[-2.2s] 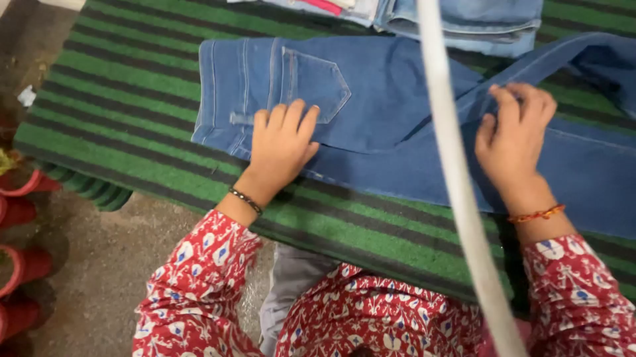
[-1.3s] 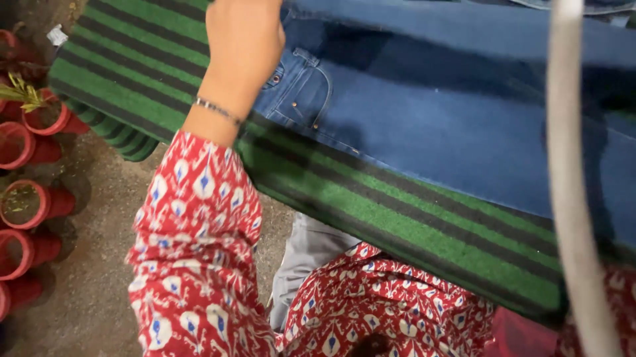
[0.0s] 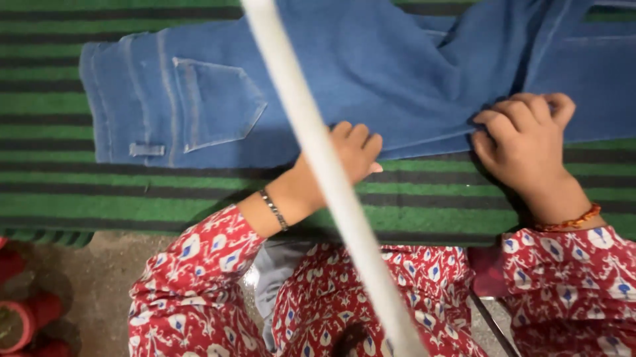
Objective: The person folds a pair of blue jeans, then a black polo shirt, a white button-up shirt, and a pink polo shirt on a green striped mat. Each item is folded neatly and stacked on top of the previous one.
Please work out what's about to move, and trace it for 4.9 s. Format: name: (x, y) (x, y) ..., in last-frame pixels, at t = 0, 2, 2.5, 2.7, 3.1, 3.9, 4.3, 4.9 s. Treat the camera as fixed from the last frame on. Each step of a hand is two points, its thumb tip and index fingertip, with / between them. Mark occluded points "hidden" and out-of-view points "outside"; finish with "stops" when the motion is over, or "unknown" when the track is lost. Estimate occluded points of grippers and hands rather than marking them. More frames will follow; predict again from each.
dark blue jeans: (373, 79) (395, 88) (392, 90) (392, 94) (388, 80) (386, 80) (390, 68) (390, 68)
left hand: (375, 167)/(360, 153) (404, 150)/(409, 141) (403, 152)/(419, 139) (401, 154)/(418, 143) (396, 162)/(411, 152) (309, 11)/(300, 9) (267, 6)/outside (376, 141)/(375, 121)

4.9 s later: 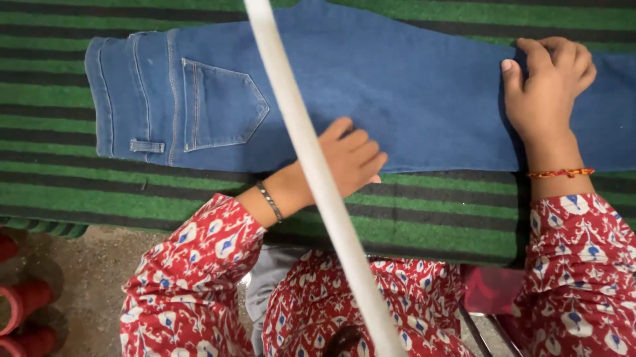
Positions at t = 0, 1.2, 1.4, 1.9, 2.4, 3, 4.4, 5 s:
dark blue jeans: (388, 99) (417, 93) (411, 94) (396, 107) (396, 107) (385, 123) (323, 103) (320, 95)
left hand: (372, 174)/(372, 155) (147, 57)/(120, 79) (119, 53)/(99, 76) (179, 60)/(130, 23) (513, 171)/(512, 121) (506, 172)/(506, 128) (395, 92)/(381, 51) (407, 46)/(398, 41)
right hand: (512, 74)/(521, 56) (528, 67)/(542, 48) (524, 74)/(535, 61) (515, 83)/(528, 64) (584, 90)/(611, 68) outside (512, 101)/(525, 72) (511, 98)/(525, 73)

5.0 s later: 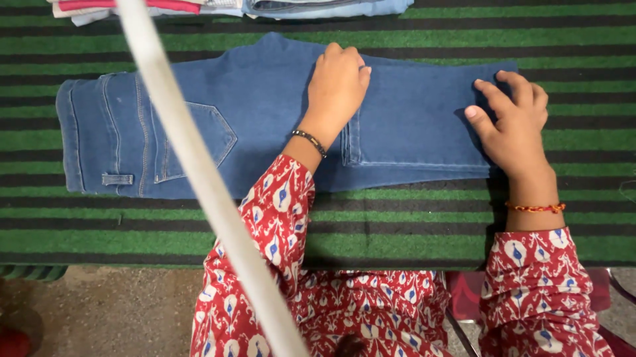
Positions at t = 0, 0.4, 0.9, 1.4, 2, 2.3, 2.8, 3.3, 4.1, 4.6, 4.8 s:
dark blue jeans: (288, 119) (290, 116) (291, 114) (307, 108) (328, 104) (319, 103) (293, 123) (271, 119) (240, 96) (240, 88) (242, 90)
left hand: (368, 70)/(359, 65) (357, 72)/(358, 69) (353, 73)/(353, 62) (344, 149)/(350, 138) (365, 159)/(366, 141) (358, 160)/(369, 147) (301, 96)/(298, 78) (266, 71)/(283, 43) (117, 64)/(117, 68) (115, 44)/(98, 54) (115, 48)/(101, 61)
right hand: (469, 114)/(479, 90) (474, 109)/(488, 84) (473, 108)/(488, 82) (491, 104)/(502, 80) (532, 118)/(531, 117) (550, 60)/(553, 58) (376, 17)/(382, 23) (312, 87)/(296, 79) (305, 100)/(305, 63) (284, 177)/(275, 96) (290, 183)/(271, 117)

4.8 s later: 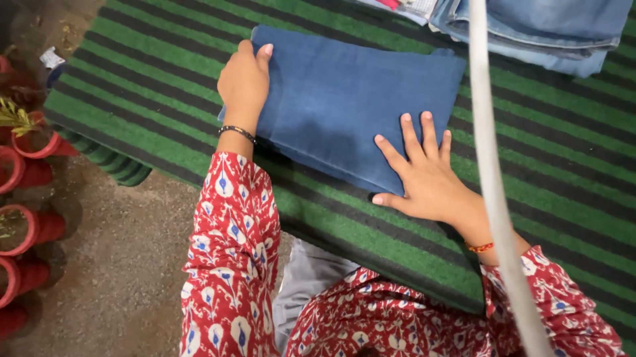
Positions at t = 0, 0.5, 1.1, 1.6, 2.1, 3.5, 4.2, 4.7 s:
dark blue jeans: (345, 106) (352, 108) (349, 114) (492, 146) (473, 160) (470, 167) (460, 184) (457, 180)
left hand: (268, 46)/(250, 52) (267, 46)/(247, 56) (259, 51)/(241, 58) (388, 83)/(367, 86) (420, 83)/(402, 74) (404, 92)/(391, 95) (368, 151)/(346, 133) (377, 179)/(375, 144)
right hand: (375, 203)/(378, 140) (438, 128)/(465, 98) (437, 119)/(448, 82) (605, 146)/(617, 108) (593, 109)/(616, 85) (600, 134)/(610, 124) (575, 196)/(579, 189) (540, 230)/(552, 195)

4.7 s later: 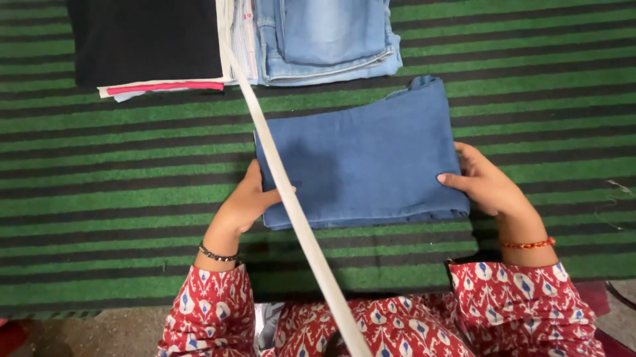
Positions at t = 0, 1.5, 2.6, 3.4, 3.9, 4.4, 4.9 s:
dark blue jeans: (360, 164) outside outside outside outside outside outside
stack of folded light blue and white jeans: (328, 38) (328, 38) (328, 38) (328, 38) (328, 38) (299, 22) (332, 40)
left hand: (291, 189)/(280, 159) outside (257, 38)/(269, 17) (305, 51)/(317, 13) (297, 36)/(315, 5) (302, 34)/outside (318, 64)/(323, 6)
right hand: (440, 177)/(438, 146) (304, 98)/(325, 69) (378, 26)/(390, 22) (380, 21)/(374, 19) (374, 60)/(386, 47) (383, 37)/(381, 12) (373, 50)/(366, 35)

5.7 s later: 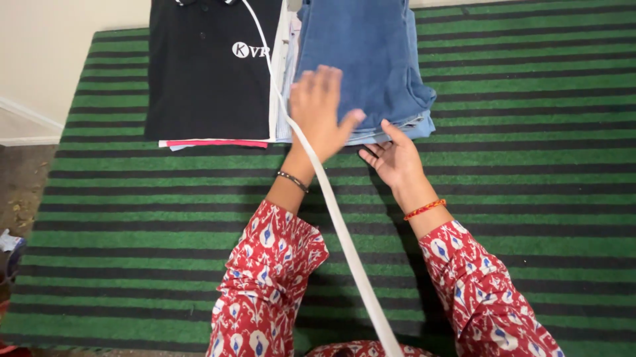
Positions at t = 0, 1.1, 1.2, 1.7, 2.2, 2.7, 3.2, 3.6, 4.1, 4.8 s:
dark blue jeans: (361, 58) (371, 58) (381, 62) (426, 71) (428, 68) (455, 51) (481, 45) (484, 44) (512, 55) (520, 51)
stack of folded light blue and white jeans: (383, 132) (377, 140) (391, 144) (374, 114) (379, 116) (427, 113) (463, 115) (477, 107) (517, 102) (519, 96)
left hand: (357, 117)/(333, 75) (331, 108)/(315, 114) (348, 121)/(328, 124) (441, 150)/(413, 141) (329, 75)/(345, 86) (315, 85)/(327, 89) (360, 74)/(357, 75) (364, 65)/(366, 65) (410, 95)/(399, 81) (420, 91)/(412, 72)
right hand: (387, 121)/(379, 123) (417, 107)/(407, 98) (441, 107)/(426, 97) (527, 87)/(477, 89) (451, 135)/(452, 128) (524, 115)/(522, 104) (591, 91)/(565, 96) (570, 101)/(590, 82) (624, 81)/(618, 65) (586, 72)/(566, 71)

